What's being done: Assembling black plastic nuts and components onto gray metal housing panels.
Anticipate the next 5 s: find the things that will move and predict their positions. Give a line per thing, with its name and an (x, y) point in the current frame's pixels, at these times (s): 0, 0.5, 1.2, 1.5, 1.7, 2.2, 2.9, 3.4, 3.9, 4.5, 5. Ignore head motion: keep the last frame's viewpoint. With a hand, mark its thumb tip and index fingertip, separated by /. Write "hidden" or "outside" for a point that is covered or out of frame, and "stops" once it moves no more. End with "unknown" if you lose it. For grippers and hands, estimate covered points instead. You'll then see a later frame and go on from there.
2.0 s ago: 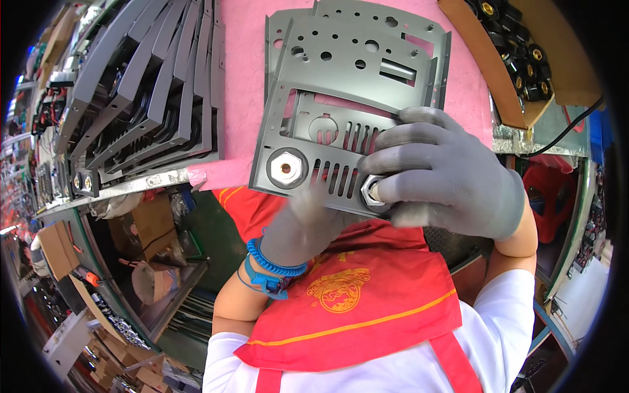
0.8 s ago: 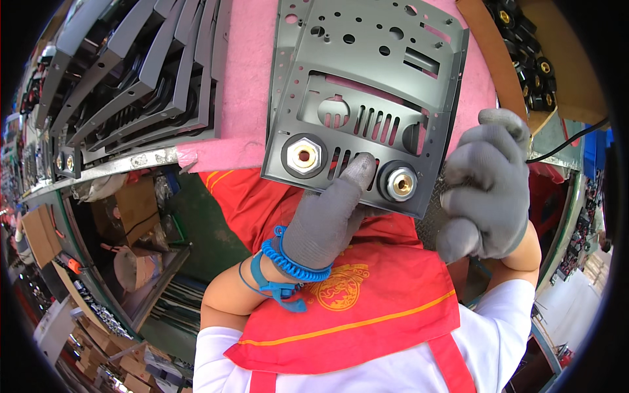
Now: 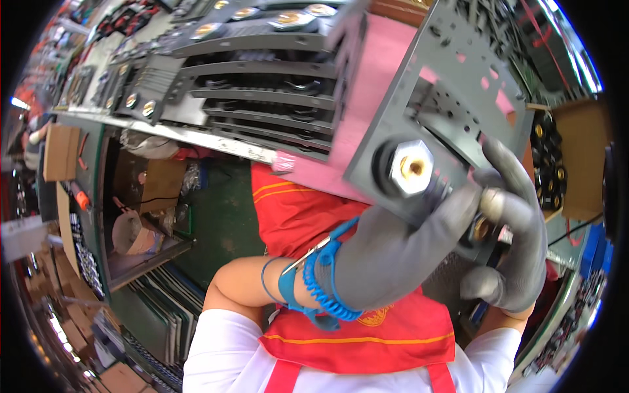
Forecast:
gray metal housing panel: (442, 128) outside (279, 1) stops
gray metal housing panel: (447, 113) (447, 113) (447, 113) (462, 160) (464, 164) (433, 174) (430, 149) (430, 149) (430, 149) (422, 183) (427, 182)
black socket with brass stud: hidden hidden hidden hidden hidden hidden (435, 212) (421, 235) (405, 222) (375, 220) (382, 225)
hex nut with black washer: hidden hidden hidden hidden hidden hidden (450, 214) (437, 239) (420, 225) (417, 207) (422, 210)
left hand: (452, 219)/(467, 192) (289, 176)/(332, 182) (417, 198)/(427, 181) (428, 230)/(440, 220) (423, 234)/(435, 226) (408, 252)/(423, 234) (419, 236)/(424, 206) (397, 231)/(404, 228) (382, 216)/(398, 220) (349, 215)/(374, 214) (351, 208)/(385, 211)
right hand: (450, 275)/(484, 199) (268, 5)/outside (510, 14)/outside (566, 178)/(571, 155) (551, 177)/(558, 151) (540, 144)/(552, 123) (436, 235)/(457, 196) (456, 220)/(470, 205) (397, 259)/(430, 224) (418, 226)/(425, 209) (426, 228)/(431, 211)

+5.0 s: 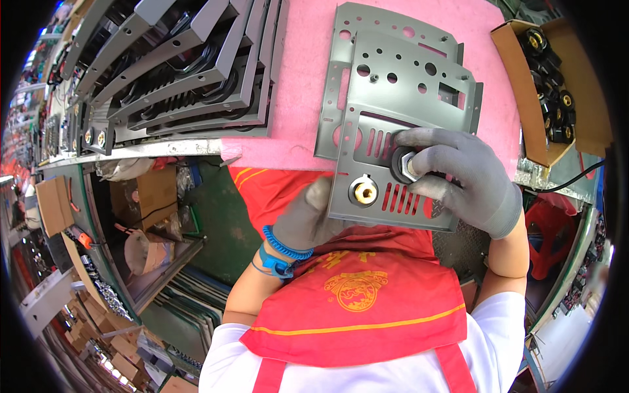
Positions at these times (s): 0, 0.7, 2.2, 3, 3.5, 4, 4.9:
gray metal housing panel: (406, 130) (403, 119) (419, 122) (420, 122) (410, 116) (374, 99) (382, 94)
black socket with brass stud: (364, 192) (366, 188) hidden (387, 190) (354, 173) (323, 157) (335, 150)
hex nut with black washer: (406, 165) (368, 186) (379, 189) (377, 188) (350, 179) (323, 157) (335, 150)
left hand: (317, 181)/(367, 172) (330, 175)/(383, 170) (352, 177)/(393, 176) (349, 175)/(391, 173) (340, 177)/(372, 171) (302, 145)/(293, 165) (395, 226)/(374, 185)
right hand: (416, 187)/(418, 165) (395, 215)/(381, 188) (393, 217)/(392, 192) (400, 245)/(436, 204) (384, 214)/(370, 198) (548, 66)/(551, 47) (407, 222)/(412, 153)

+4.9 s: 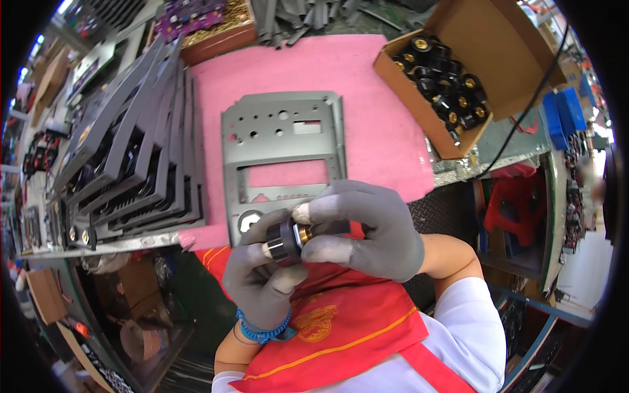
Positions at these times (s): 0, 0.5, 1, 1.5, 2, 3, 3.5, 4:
gray metal housing panel: (283, 165) (283, 165) (283, 165) (285, 173) (286, 198) (292, 183) (297, 184) (298, 181)
black socket with brass stud: (250, 223) (250, 223) (250, 223) (250, 223) (252, 249) (267, 235) stops
hex nut with black washer: (250, 223) (250, 223) (250, 223) (250, 223) (252, 249) (267, 235) stops
black socket with brass stud: (284, 242) (284, 253) (284, 262) (321, 231) (327, 250) (337, 233) stops
hex nut with black washer: (299, 236) (297, 251) (295, 264) (302, 180) (301, 208) (329, 234) stops
left hand: (301, 266)/(279, 242) (288, 277)/(304, 255) (273, 275)/(291, 257) (297, 245)/(314, 231) (300, 245)/(324, 222) (305, 231)/(322, 218) (311, 243)/(324, 222) (319, 259)/(317, 226)
right hand: (311, 261)/(295, 212) (309, 307)/(288, 308) (302, 280)/(295, 270) (314, 198)/(313, 183) (314, 225)/(310, 207) (345, 252)/(339, 234) (339, 252)/(351, 222) (344, 254)/(327, 243)

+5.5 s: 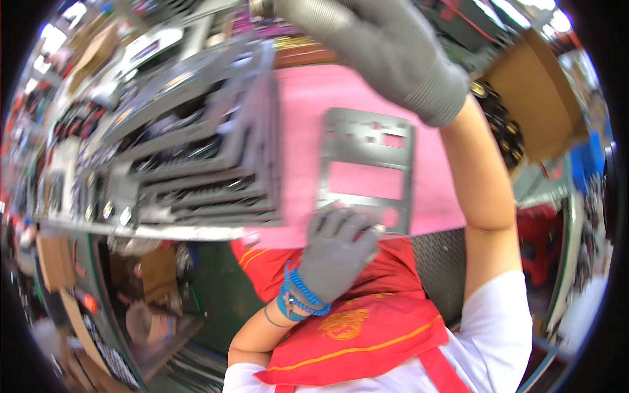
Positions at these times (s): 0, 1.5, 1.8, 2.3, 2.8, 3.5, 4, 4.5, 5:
gray metal housing panel: (367, 172) (367, 172) (367, 172) (367, 172) (367, 172) (371, 208) (371, 221) (369, 211) (373, 211)
black socket with brass stud: hidden (370, 249) (356, 248) (356, 261) (339, 262) (346, 257) (354, 269) (348, 260) (354, 260)
hex nut with black washer: hidden (383, 241) (377, 251) (368, 266) (354, 265) (369, 242) (375, 249) (350, 258) (355, 259)
left hand: (374, 251)/(379, 231) (376, 269)/(360, 249) (344, 270)/(359, 251) (327, 273)/(341, 245) (323, 265)/(353, 249) (318, 263)/(348, 252) (330, 268)/(365, 260) (328, 263)/(356, 249) (334, 262)/(363, 249)
right hand: (288, 34)/(281, 25) (385, 252)/(378, 223) (384, 304)/(374, 318) (376, 261)/(379, 214) (360, 285)/(363, 267) (372, 257)/(376, 243) (385, 264)/(386, 250) (372, 275)/(359, 259) (375, 277)/(364, 260)

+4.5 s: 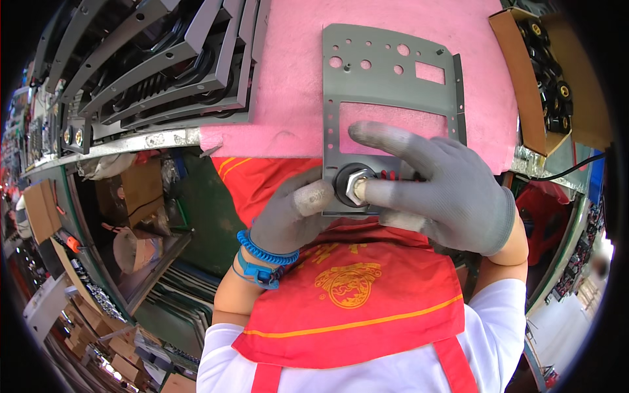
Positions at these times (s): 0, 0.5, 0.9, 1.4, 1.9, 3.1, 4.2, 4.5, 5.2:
gray metal housing panel: (391, 118) (398, 119) (403, 121) (402, 124) (413, 123) (424, 99) (410, 98) (410, 98) (396, 105)
black socket with brass stud: (352, 186) (362, 189) (366, 191) (373, 192) (371, 202) (366, 136) (357, 143) (357, 143) (340, 143)
hex nut with black washer: (357, 186) (365, 189) (369, 191) (373, 192) (371, 202) (366, 136) (357, 143) (357, 143) (340, 143)
black socket with brass stud: hidden hidden hidden hidden hidden (562, 82) (368, 209) (370, 191) (408, 178)
hex nut with black washer: hidden hidden hidden hidden hidden hidden (384, 225) (394, 204) (430, 121)
left hand: (322, 187)/(363, 170) (331, 188)/(373, 172) (335, 187)/(377, 175) (337, 189)/(376, 176) (352, 202)/(351, 175) (384, 169)/(376, 149) (324, 237)/(369, 186) (343, 197)/(374, 170) (375, 175)/(400, 166)
right hand: (385, 215)/(370, 189) (388, 218)/(377, 191) (388, 214)/(377, 185) (413, 237)/(422, 205) (449, 190)/(444, 142) (560, 114)/(563, 72) (437, 165)/(443, 149) (392, 240)/(410, 217) (430, 147)/(442, 131)

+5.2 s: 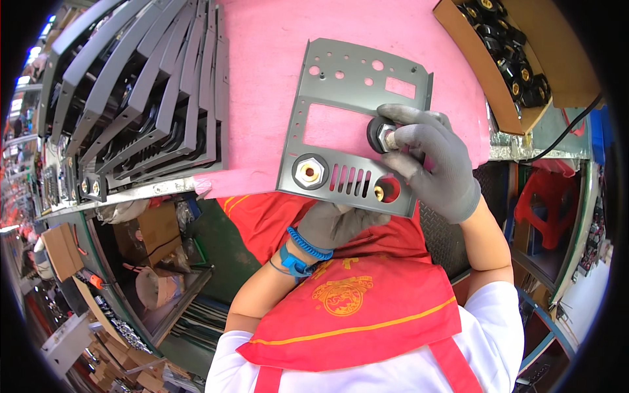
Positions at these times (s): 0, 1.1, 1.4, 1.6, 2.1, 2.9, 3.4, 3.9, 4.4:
gray metal housing panel: (354, 128) (358, 131) (359, 132) (359, 132) (362, 130) (305, 88) (272, 92) (272, 92) hidden
black socket with brass stud: (310, 172) (313, 173) (315, 173) (316, 173) (318, 175) (298, 129) (278, 134) (278, 134) hidden
hex nut with black washer: (310, 172) (313, 173) (315, 173) (316, 173) (318, 175) (298, 129) (278, 134) (278, 134) hidden
black socket with brass stud: (381, 192) (389, 194) (392, 192) (396, 193) (400, 194) (400, 135) hidden hidden hidden
hex nut with black washer: (383, 136) (391, 194) (392, 191) (395, 191) (393, 191) (400, 135) hidden hidden hidden
left hand: (348, 195)/(373, 182) (353, 185)/(377, 175) (364, 195)/(375, 178) (369, 199)/(377, 180) (375, 203)/(379, 185) (389, 148)/(397, 119) (299, 236)/(331, 227) (184, 225)/(192, 229) (126, 293)/(134, 292)
right hand: (391, 159)/(396, 142) (409, 216)/(404, 195) (402, 217)/(408, 190) (405, 216)/(410, 187) (420, 244)/(454, 210) (373, 179)/(370, 95) (368, 187)/(359, 156) (122, 268)/(131, 257) (183, 134)/(200, 119)

